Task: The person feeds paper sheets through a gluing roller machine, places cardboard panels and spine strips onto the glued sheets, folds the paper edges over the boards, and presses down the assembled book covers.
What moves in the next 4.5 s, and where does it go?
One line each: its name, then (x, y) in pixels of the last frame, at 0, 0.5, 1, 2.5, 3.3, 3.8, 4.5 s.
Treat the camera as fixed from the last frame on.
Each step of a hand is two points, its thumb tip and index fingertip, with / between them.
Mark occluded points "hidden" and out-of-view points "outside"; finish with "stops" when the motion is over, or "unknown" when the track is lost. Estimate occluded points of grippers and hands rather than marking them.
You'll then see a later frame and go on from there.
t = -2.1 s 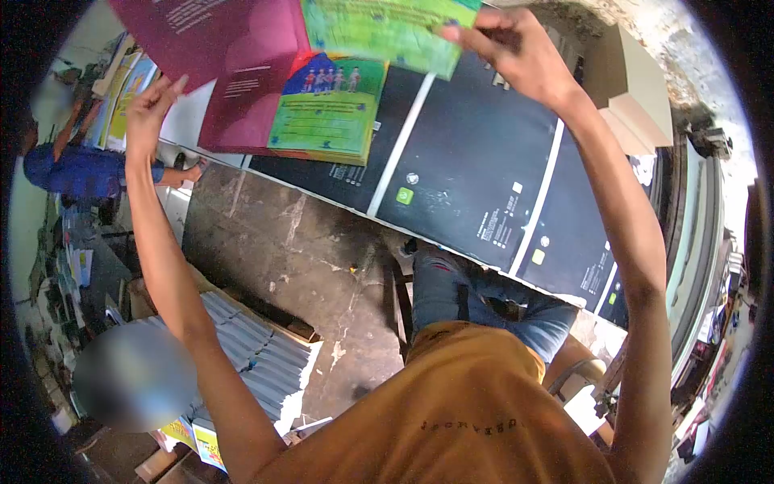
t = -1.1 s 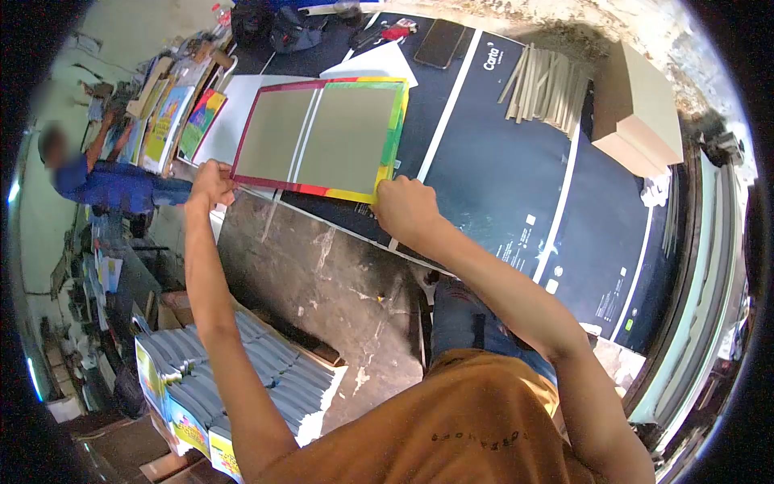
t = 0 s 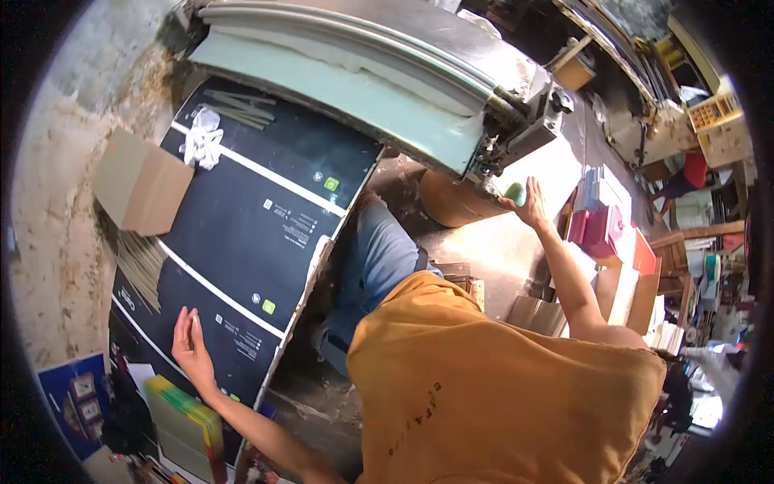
printed cover sheet with white back: (516, 194) (508, 194) outside (413, 17) (304, 124) (145, 294) (236, 261)
left hand: (193, 323)/(184, 309) (197, 357)/(189, 343) (183, 343)/(174, 331) (349, 42)/(350, 49) (176, 150)/(186, 153) (117, 355)/(113, 356) (178, 328)/(160, 317)
right hand: (503, 200)/(528, 176) (528, 194)/(524, 194) outside (373, 28)/(369, 2) (300, 32)/(255, 34) (181, 116)/(179, 119) (326, 217)/(305, 218)

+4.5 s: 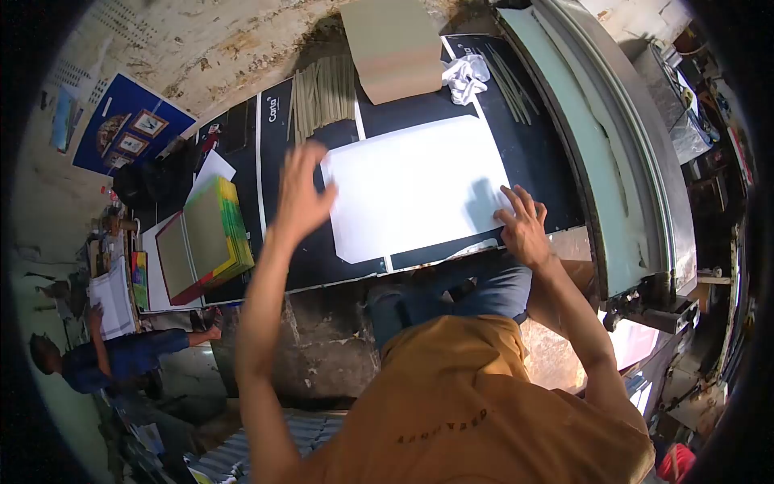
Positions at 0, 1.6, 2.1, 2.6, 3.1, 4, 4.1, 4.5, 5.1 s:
printed cover sheet with white back: (415, 185) (428, 174) stops
grey cardboard panel: hidden hidden (333, 123) (367, 176) (370, 194) (369, 202) (374, 204) stops
left hand: (328, 182)/(325, 158) outside (222, 140)/(202, 105) (334, 214)/(327, 202) (342, 226)/(331, 218) (338, 230)/(330, 222) (343, 229)/(332, 220) (345, 224)/(336, 215) (344, 222)/(334, 215)
right hand: (511, 231)/(499, 216) (505, 127)/(521, 86) (416, 133)/(415, 132) (406, 183)/(411, 160) (403, 203)/(411, 182) (399, 204)/(410, 189) (403, 204)/(413, 191) (408, 202)/(418, 199) (407, 202)/(414, 191)

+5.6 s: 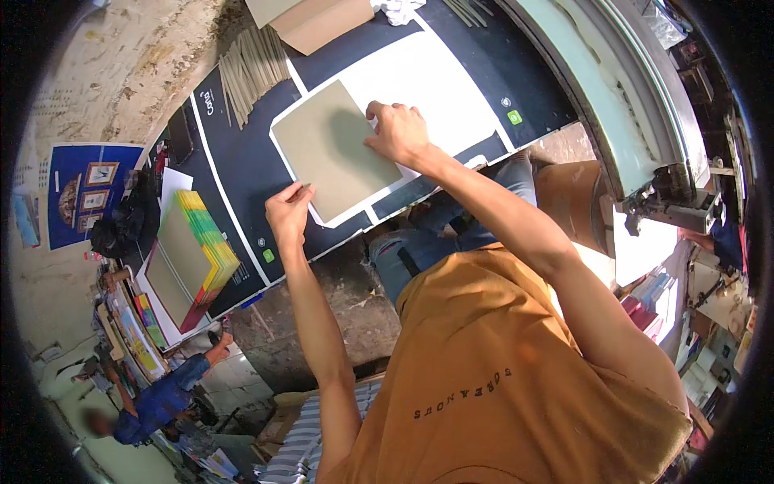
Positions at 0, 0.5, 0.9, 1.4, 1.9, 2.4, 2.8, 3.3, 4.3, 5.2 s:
left hand: (310, 188)/(298, 184) (310, 187)/(298, 182) (310, 187)/(297, 183) (311, 187)/(299, 182) (311, 189)/(299, 184) (312, 189)/(300, 185) (311, 188)/(299, 183) (344, 133)/(327, 114) (355, 136)/(342, 114) (316, 122)/(300, 114)
right hand: (373, 138)/(374, 118) (373, 139)/(375, 119) (370, 139)/(377, 116) (369, 138)/(376, 115) (369, 139)/(374, 117) (370, 137)/(376, 114) (370, 135)/(374, 111) (411, 137)/(404, 108) (428, 141)/(419, 108) (425, 141)/(418, 108)

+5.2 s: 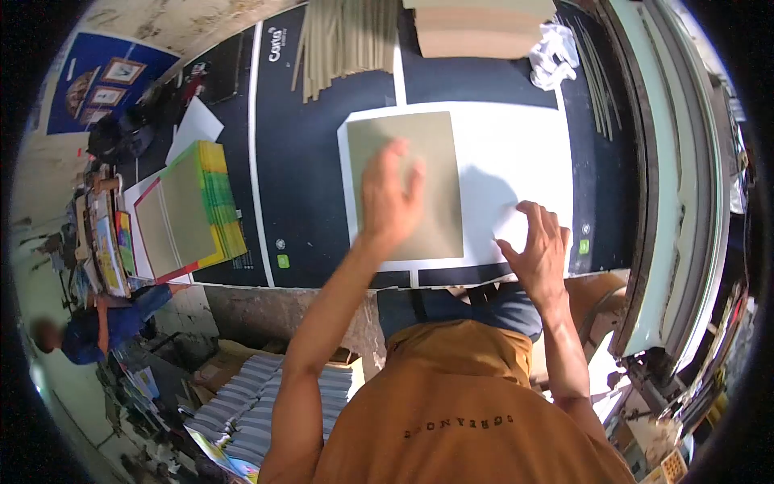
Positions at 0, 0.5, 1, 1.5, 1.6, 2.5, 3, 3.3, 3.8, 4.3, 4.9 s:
thin cardboard spine strip: hidden hidden (285, 74) (472, 261) (469, 228) (466, 188) stops
left hand: (407, 158)/(392, 136) (317, 77)/(307, 78) (265, 102)/(260, 106) (480, 310)/(479, 315) (485, 304)/(488, 297) (465, 189)/(468, 153) (468, 190)/(467, 153) (468, 190)/(467, 153) (464, 165)/(462, 127) (471, 0)/outside (493, 164)/(459, 106)
right hand: (506, 241)/(522, 209) (515, 279)/(537, 256) (554, 295)/(580, 277) (475, 255)/(470, 246) (480, 244)/(475, 242) (470, 242)/(465, 248) (471, 296)/(476, 289) (467, 291)/(472, 281) (467, 286)/(473, 275) (537, 278)/(550, 265) (589, 195)/(598, 189)

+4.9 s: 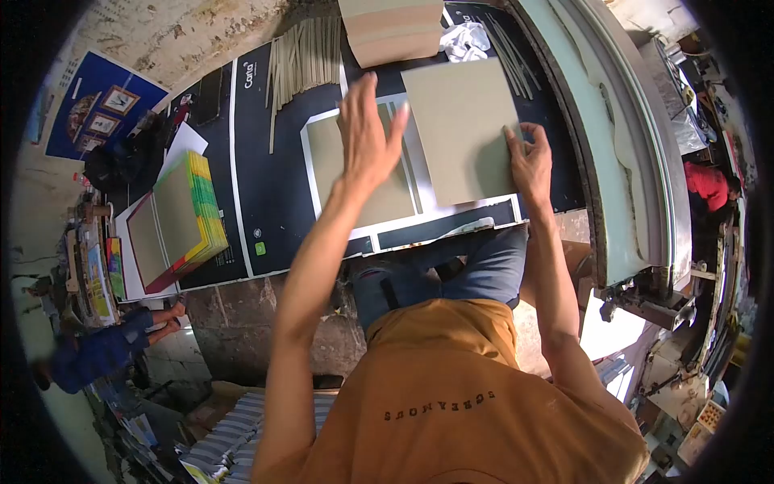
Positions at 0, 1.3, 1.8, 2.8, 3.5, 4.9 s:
grey cardboard panel: (464, 131) (451, 149) stops
left hand: (408, 112)/(374, 77) (421, 174)/(408, 133) (422, 174)/(410, 132) (417, 167)/(404, 126) (414, 184)/(400, 130) (422, 202)/(409, 147)
right hand: (506, 131)/(518, 128) (487, 148)/(500, 144) (486, 149)/(502, 140) (434, 140)/(449, 114) (431, 140)/(444, 114) (426, 162)/(438, 130)

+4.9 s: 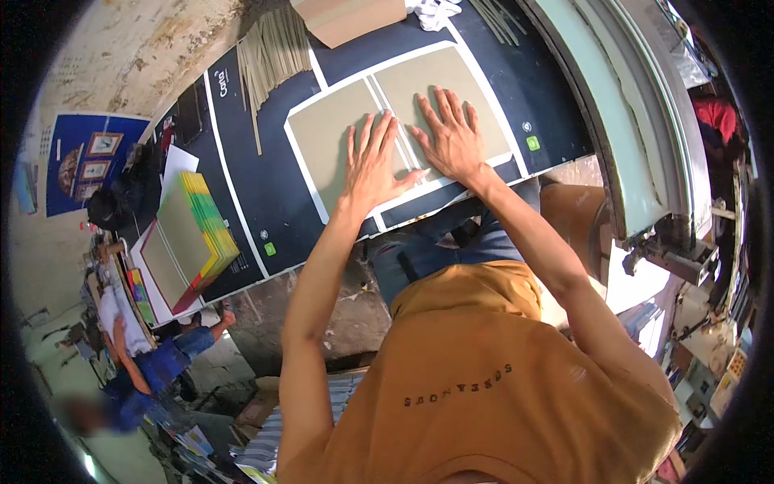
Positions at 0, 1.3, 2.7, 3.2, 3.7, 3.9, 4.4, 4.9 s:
left hand: (420, 173)/(394, 119) (396, 133)/(378, 88) (418, 177)/(389, 110) (418, 177)/(389, 110) unknown

